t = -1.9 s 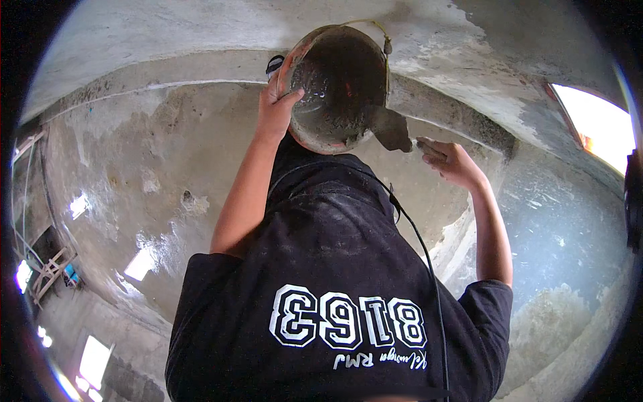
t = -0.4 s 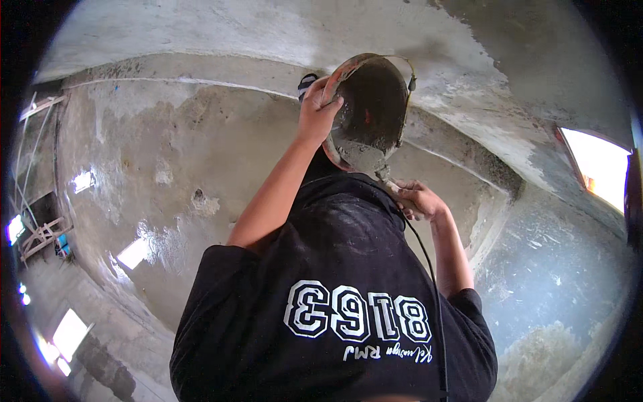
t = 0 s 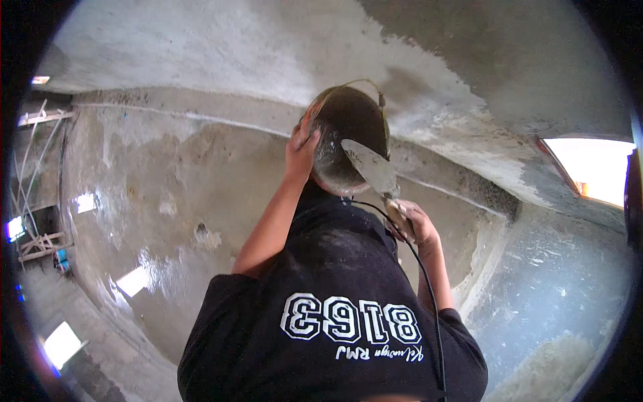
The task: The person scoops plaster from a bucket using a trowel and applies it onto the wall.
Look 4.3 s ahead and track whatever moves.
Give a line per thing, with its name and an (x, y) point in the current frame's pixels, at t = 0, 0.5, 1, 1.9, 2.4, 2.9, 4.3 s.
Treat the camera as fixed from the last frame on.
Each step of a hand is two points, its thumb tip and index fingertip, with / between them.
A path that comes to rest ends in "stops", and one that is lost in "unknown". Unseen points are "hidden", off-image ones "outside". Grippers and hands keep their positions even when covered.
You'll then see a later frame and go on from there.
mortar-stained orange bucket: (347, 141) (347, 136) (356, 138) (335, 136) (318, 122) (322, 117) (317, 124)
wooden-handled pointed trowel: (380, 179) (410, 161) (425, 160) (421, 92) (406, 86) (412, 87) (427, 73)
left hand: (319, 133)/(315, 118) (315, 131)/(313, 118) (327, 131)/(323, 117) (303, 134)/(300, 120) (283, 123)/(272, 110) (287, 114)/(282, 105) (281, 124)/(277, 114)
right hand: (403, 206)/(386, 201) (415, 191)/(394, 194) (423, 191)/(403, 190) (423, 127)/(430, 120) (403, 112)/(413, 112) (409, 109)/(419, 109) (414, 97)/(422, 98)

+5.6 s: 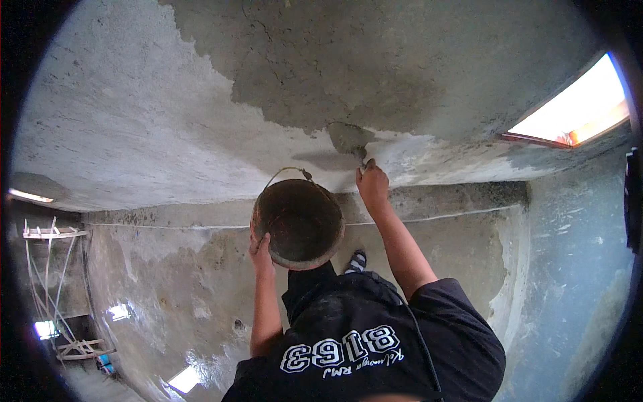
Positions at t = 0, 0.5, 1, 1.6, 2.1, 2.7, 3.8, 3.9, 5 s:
mortar-stained orange bucket: (298, 224) (299, 226) (300, 227) (304, 225) (300, 228) (294, 228) (310, 214) (322, 212) (331, 241)
wooden-handled pointed trowel: (354, 144) (367, 144) (362, 125) (375, 127) (373, 178) (361, 176) (424, 302) (419, 290) (327, 234)
left hand: (269, 235)/(257, 222) (270, 237)/(261, 224) (270, 238)/(262, 227) (276, 234)/(268, 224) (270, 239)/(262, 229) (267, 241)/(254, 227) (281, 224)/(273, 212) (292, 222)/(283, 206) (304, 259)/(295, 244)
right hand: (359, 167)/(369, 163) (370, 168)/(379, 169) (357, 154)/(365, 152) (372, 160)/(384, 157) (373, 204)/(381, 205) (360, 198)/(369, 200) (413, 305)/(413, 307) (412, 297)/(412, 300) (337, 249)/(337, 248)

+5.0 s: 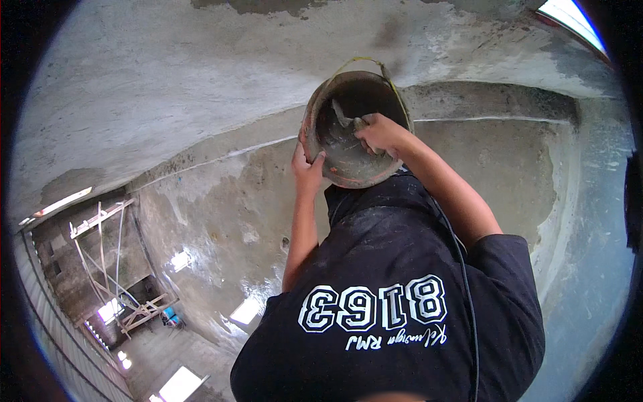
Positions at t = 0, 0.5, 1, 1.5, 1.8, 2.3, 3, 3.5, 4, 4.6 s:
mortar-stained orange bucket: (354, 129) (354, 128) (361, 130) (361, 131) (356, 128) (354, 116) (352, 113) (336, 118) (339, 127) (320, 125)
wooden-handled pointed trowel: (345, 120) (345, 160) (366, 155) (366, 162) (351, 152) (376, 140) (389, 110) (297, 46) outside outside
left hand: (324, 152)/(313, 136) (320, 156)/(309, 142) (329, 153)/(316, 140) (327, 149)/(318, 140) (322, 148)/(313, 138) (321, 139)/(312, 130) (324, 136)/(311, 130) (315, 145)/(303, 141) (316, 153)/(302, 149) (302, 155)/(289, 151)
right hand: (358, 135)/(359, 136) (365, 167)/(365, 162) (407, 164)/(409, 161) (390, 168)/(395, 165) (390, 165)/(393, 166) (416, 162)/(403, 160) (425, 134)/(414, 144) (347, 78)/(346, 83) (209, 7)/outside (211, 11)/outside

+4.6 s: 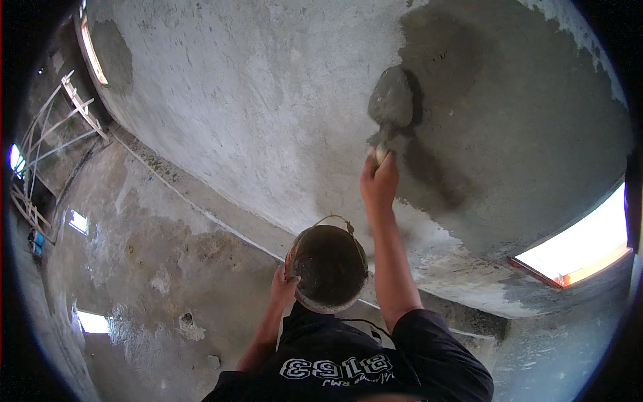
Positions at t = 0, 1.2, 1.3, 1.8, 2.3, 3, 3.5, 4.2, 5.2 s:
mortar-stained orange bucket: (328, 268) (332, 265) (333, 265) (329, 275) (334, 281) (337, 279) (348, 276) (332, 273) (322, 263)
wooden-handled pointed trowel: (389, 113) (374, 118) (358, 148) (377, 267) (337, 299) (350, 303) (390, 296) (424, 277) (422, 287)
left hand: (299, 279)/(290, 268) (304, 272)/(294, 267) (305, 274)/(295, 267) (298, 277)/(288, 263) (302, 283)/(294, 268) (306, 284)/(294, 270) (321, 276)/(312, 263) (302, 276)/(290, 260) (302, 278)/(298, 273)
right hand: (371, 152)/(382, 152) (369, 156)/(381, 157) (355, 180)/(368, 178) (384, 297)/(387, 292) (358, 317)/(361, 309) (368, 321)/(360, 320) (392, 317)/(383, 317) (424, 300)/(411, 299) (423, 309)/(413, 310)

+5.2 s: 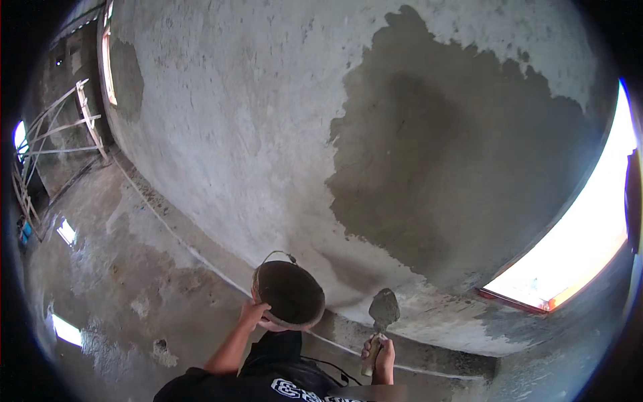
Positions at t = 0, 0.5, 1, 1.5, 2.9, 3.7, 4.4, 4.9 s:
mortar-stained orange bucket: (288, 294) (284, 294) (250, 278) (228, 250) (239, 246) stops
wooden-handled pointed trowel: (382, 318) (378, 327) (328, 244) (321, 223) (345, 182) (358, 180) (347, 192) (348, 176)
left hand: (268, 306)/(266, 302) (261, 300)/(260, 296) (229, 278)/(225, 284) (208, 247)/(198, 251) (218, 241)/(216, 243) (218, 241)/(213, 243) stops
right hand: (383, 338)/(373, 340) (375, 345)/(372, 349) (328, 271)/(331, 276) (307, 237)/(316, 238) (330, 204)/(340, 209) (338, 203)/(346, 210) (332, 213)/(344, 217) (331, 197)/(340, 202)

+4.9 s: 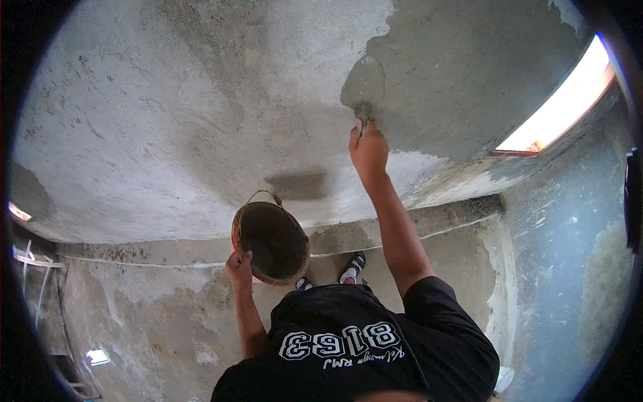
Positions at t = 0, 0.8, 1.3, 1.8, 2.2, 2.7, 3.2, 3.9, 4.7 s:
mortar-stained orange bucket: (270, 243) (267, 242) (246, 241) (225, 229) (229, 232) (238, 235) (228, 236) (206, 237) (233, 240)
wooden-handled pointed trowel: (363, 95) (359, 222) (326, 243) (276, 247) (289, 254) (329, 260) (334, 239) (347, 276) (288, 257)
left hand: (250, 252)/(246, 261) (244, 253)/(241, 262) (218, 253)/(219, 265) (205, 249)/(206, 268) (207, 247)/(208, 264) (212, 246)/(210, 267) (207, 251)/(205, 273) (188, 255)/(188, 277) (213, 254)/(207, 275)
right hand: (357, 127)/(366, 128) (362, 250)/(363, 244) (336, 273)/(337, 258) (307, 264)/(298, 251) (321, 269)/(312, 257) (354, 274)/(346, 262) (351, 269)/(349, 257) (358, 280)/(366, 280) (322, 262)/(309, 251)

